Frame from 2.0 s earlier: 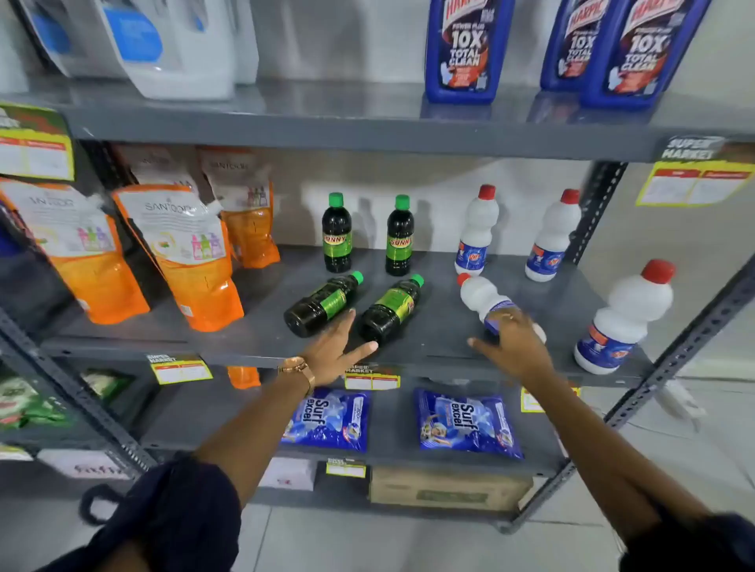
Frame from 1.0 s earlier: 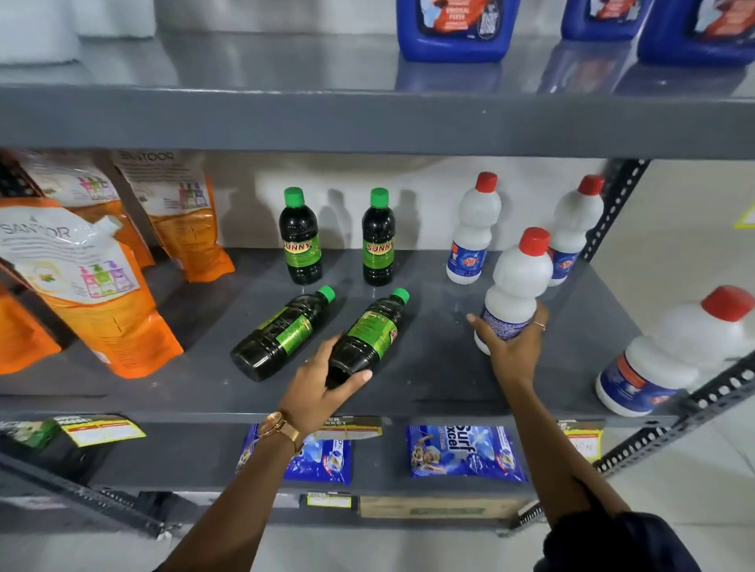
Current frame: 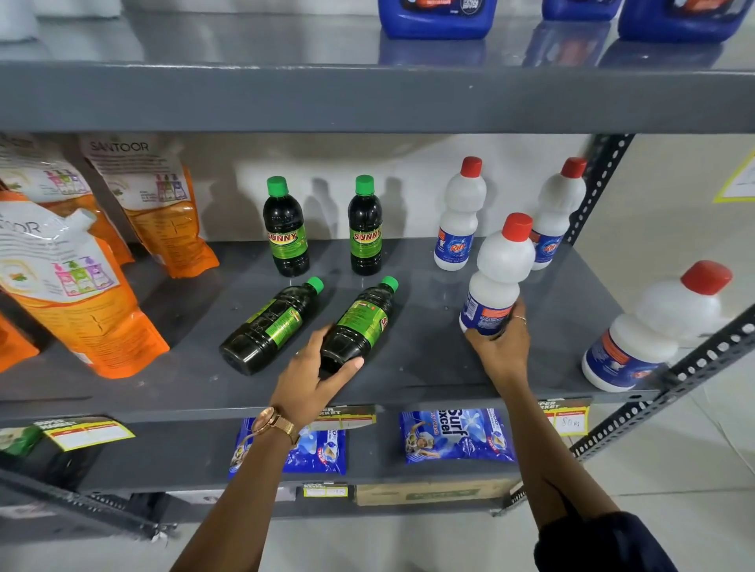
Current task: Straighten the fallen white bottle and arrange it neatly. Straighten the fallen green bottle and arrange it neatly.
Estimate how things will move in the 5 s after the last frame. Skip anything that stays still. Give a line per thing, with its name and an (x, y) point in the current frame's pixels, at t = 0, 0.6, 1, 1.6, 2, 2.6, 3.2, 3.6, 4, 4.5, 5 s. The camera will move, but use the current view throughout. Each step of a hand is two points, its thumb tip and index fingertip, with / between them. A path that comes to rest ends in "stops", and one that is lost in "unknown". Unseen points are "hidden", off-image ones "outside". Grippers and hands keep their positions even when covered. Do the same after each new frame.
white bottle with red cap and blue label: (497, 278) (496, 274) (494, 274) (522, 329) (520, 329) (528, 333) stops
dark bottle with green cap and label: (359, 326) (358, 324) (358, 326) (360, 329) (360, 329) (360, 329) (365, 289) (344, 288) (385, 278) (371, 281) (380, 299)
left hand: (359, 359)/(338, 323) (360, 360)/(337, 324) (361, 363)/(337, 324) (348, 381)/(313, 341) (347, 382)/(314, 344) (286, 406)/(284, 372) (200, 354)/(209, 341) (208, 352)/(212, 337) (213, 353)/(213, 337) stops
right hand: (462, 324)/(501, 294) (462, 318)/(504, 294) (462, 323)/(495, 300) (480, 386)/(509, 357) (482, 387)/(511, 357) (410, 424)/(426, 415) (341, 305)/(384, 297) (342, 313)/(371, 276) (353, 291)/(402, 277) (340, 314)/(388, 289) (349, 341)/(390, 309)

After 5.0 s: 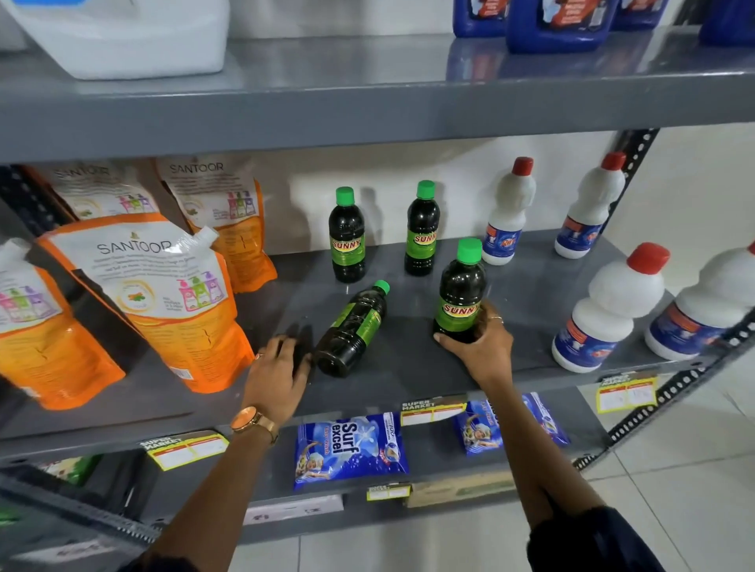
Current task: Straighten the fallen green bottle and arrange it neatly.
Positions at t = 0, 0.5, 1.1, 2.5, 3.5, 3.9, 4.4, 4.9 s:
dark bottle with green cap and label: (460, 295) (485, 334) stops
dark bottle with green cap and label: (352, 329) (352, 329) (352, 329) (353, 288) (355, 295) (356, 299) (357, 346) (355, 348)
left hand: (304, 360)/(294, 345) (304, 365)/(294, 349) (310, 364)/(298, 351) (301, 363)/(297, 343) (307, 368)/(297, 330) (311, 366)/(297, 331) (309, 368)/(298, 332) (360, 419)/(328, 348)
right hand: (435, 336)/(466, 304) (457, 382)/(485, 346) (367, 448)/(387, 413) (320, 331)/(354, 307) (324, 331)/(369, 304) (334, 338)/(367, 309) (338, 398)/(366, 360) (433, 407)/(479, 390)

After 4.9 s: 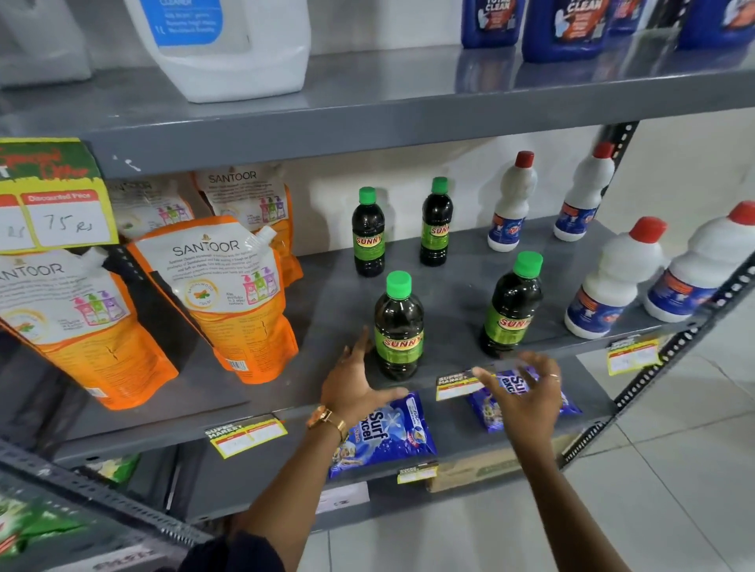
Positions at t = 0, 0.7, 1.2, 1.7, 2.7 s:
dark bottle with green cap and label: (399, 328) (396, 327) (400, 329) (406, 329) (434, 332)
left hand: (408, 391)/(368, 333) (420, 383)/(387, 349) (421, 384)/(389, 348) (426, 383)/(392, 351) (549, 393)/(520, 346)
right hand: (475, 372)/(513, 355) (496, 362)/(506, 323) (492, 365)/(499, 329) (495, 364)/(502, 320) (586, 346)/(595, 315)

